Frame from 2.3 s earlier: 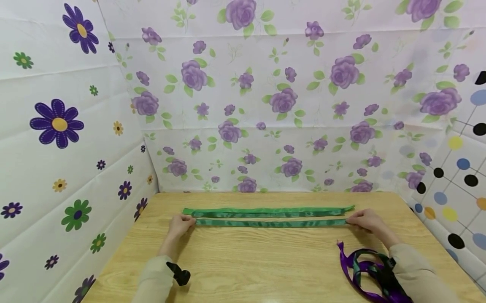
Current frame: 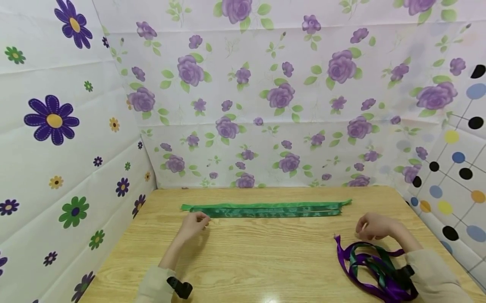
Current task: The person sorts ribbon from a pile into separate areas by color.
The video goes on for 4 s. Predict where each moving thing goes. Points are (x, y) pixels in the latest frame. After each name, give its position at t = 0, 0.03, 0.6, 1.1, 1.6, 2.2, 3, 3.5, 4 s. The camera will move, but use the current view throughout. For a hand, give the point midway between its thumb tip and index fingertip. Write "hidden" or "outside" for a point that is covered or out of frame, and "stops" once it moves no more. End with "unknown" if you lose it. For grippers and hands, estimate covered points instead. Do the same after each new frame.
dark green satin ribbon: (380, 264) (380, 264) (380, 264) (379, 263) (367, 259) (332, 253) (298, 210) (274, 211) (266, 217)
left hand: (208, 217) (209, 218) (225, 226) (240, 234) (276, 229) (283, 220) (223, 207) (201, 211) (190, 214)
right hand: (351, 234) (352, 235) (360, 242) (355, 237) (326, 223) (301, 224) (319, 214) (327, 213) (330, 217)

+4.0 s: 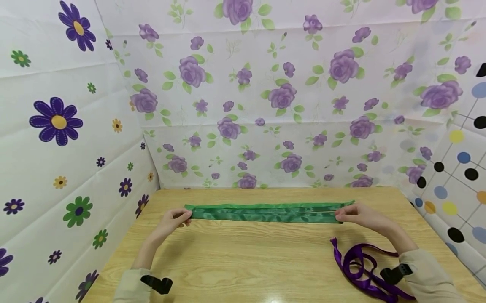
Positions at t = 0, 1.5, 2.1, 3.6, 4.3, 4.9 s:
left hand: (191, 214) (194, 218) (194, 216) (191, 212) (209, 218) (225, 231)
right hand: (332, 218) (340, 218) (341, 219) (342, 211) (336, 226) (340, 243)

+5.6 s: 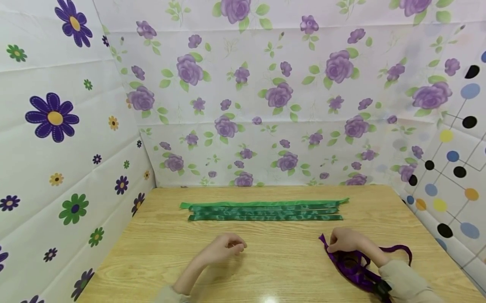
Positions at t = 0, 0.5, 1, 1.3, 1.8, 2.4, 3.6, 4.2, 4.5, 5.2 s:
long purple satin ribbon: (355, 268) (350, 266) (344, 266) (336, 255) (308, 233) (277, 227) (265, 227) (267, 238) stops
left hand: (243, 243) (275, 234) (275, 233) (254, 225) (223, 220) (185, 220) (170, 225) (172, 234) (172, 236) (164, 230)
right hand: (326, 248) (301, 241) (289, 239) (298, 234) (317, 233) (332, 225) (334, 224) (346, 236) (351, 236) (354, 229)

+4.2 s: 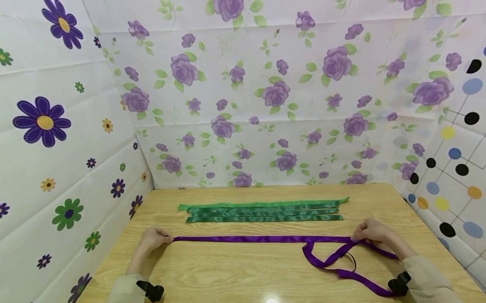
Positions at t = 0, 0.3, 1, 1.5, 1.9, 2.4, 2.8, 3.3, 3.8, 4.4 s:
purple satin ribbon: (391, 257) (391, 257) (391, 257) (391, 257) (391, 257) (391, 257) (391, 257) (418, 269) (414, 288) outside
left hand: (170, 237) (169, 239) (161, 233) (167, 228) (175, 228) (185, 228) (196, 229) (206, 236) (213, 242) (234, 244)
right hand: (346, 236) (351, 237) (354, 229) (349, 222) (346, 223) (341, 234) (347, 244) (348, 248) (373, 273) (369, 241)

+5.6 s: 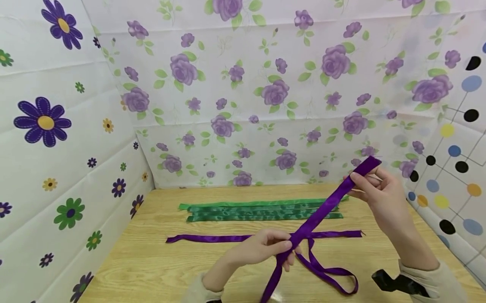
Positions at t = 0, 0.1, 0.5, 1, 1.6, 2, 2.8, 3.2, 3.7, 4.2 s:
purple satin ribbon: (300, 235) (303, 226) (275, 224) (267, 235) (264, 243) (264, 243) (265, 250) (265, 250) (266, 242) (266, 242)
left hand: (291, 245) (280, 244) (233, 233) (197, 237) (191, 244) (192, 243) (189, 251) (193, 245) (192, 240) (188, 240)
right hand: (347, 176) (349, 179) (344, 206) (330, 226) (328, 237) (328, 239) (338, 250) (336, 244) (335, 240) (340, 237)

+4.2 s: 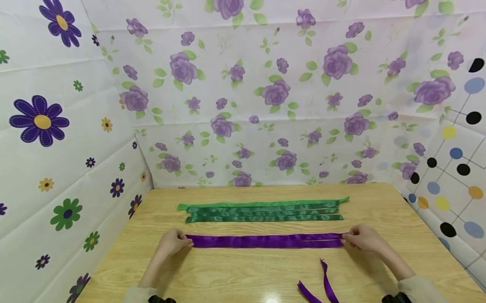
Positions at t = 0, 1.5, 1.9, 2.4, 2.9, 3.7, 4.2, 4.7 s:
purple satin ribbon: (332, 295) (332, 297) (334, 296) (310, 288) (269, 225) (272, 242) (266, 248) (264, 252)
left hand: (187, 241) (251, 258) (280, 254) (295, 228) (262, 231) (216, 248) (202, 243) (197, 249)
right hand: (340, 239) (317, 270) (305, 254) (291, 227) (316, 208) (336, 233) (325, 246) (324, 251)

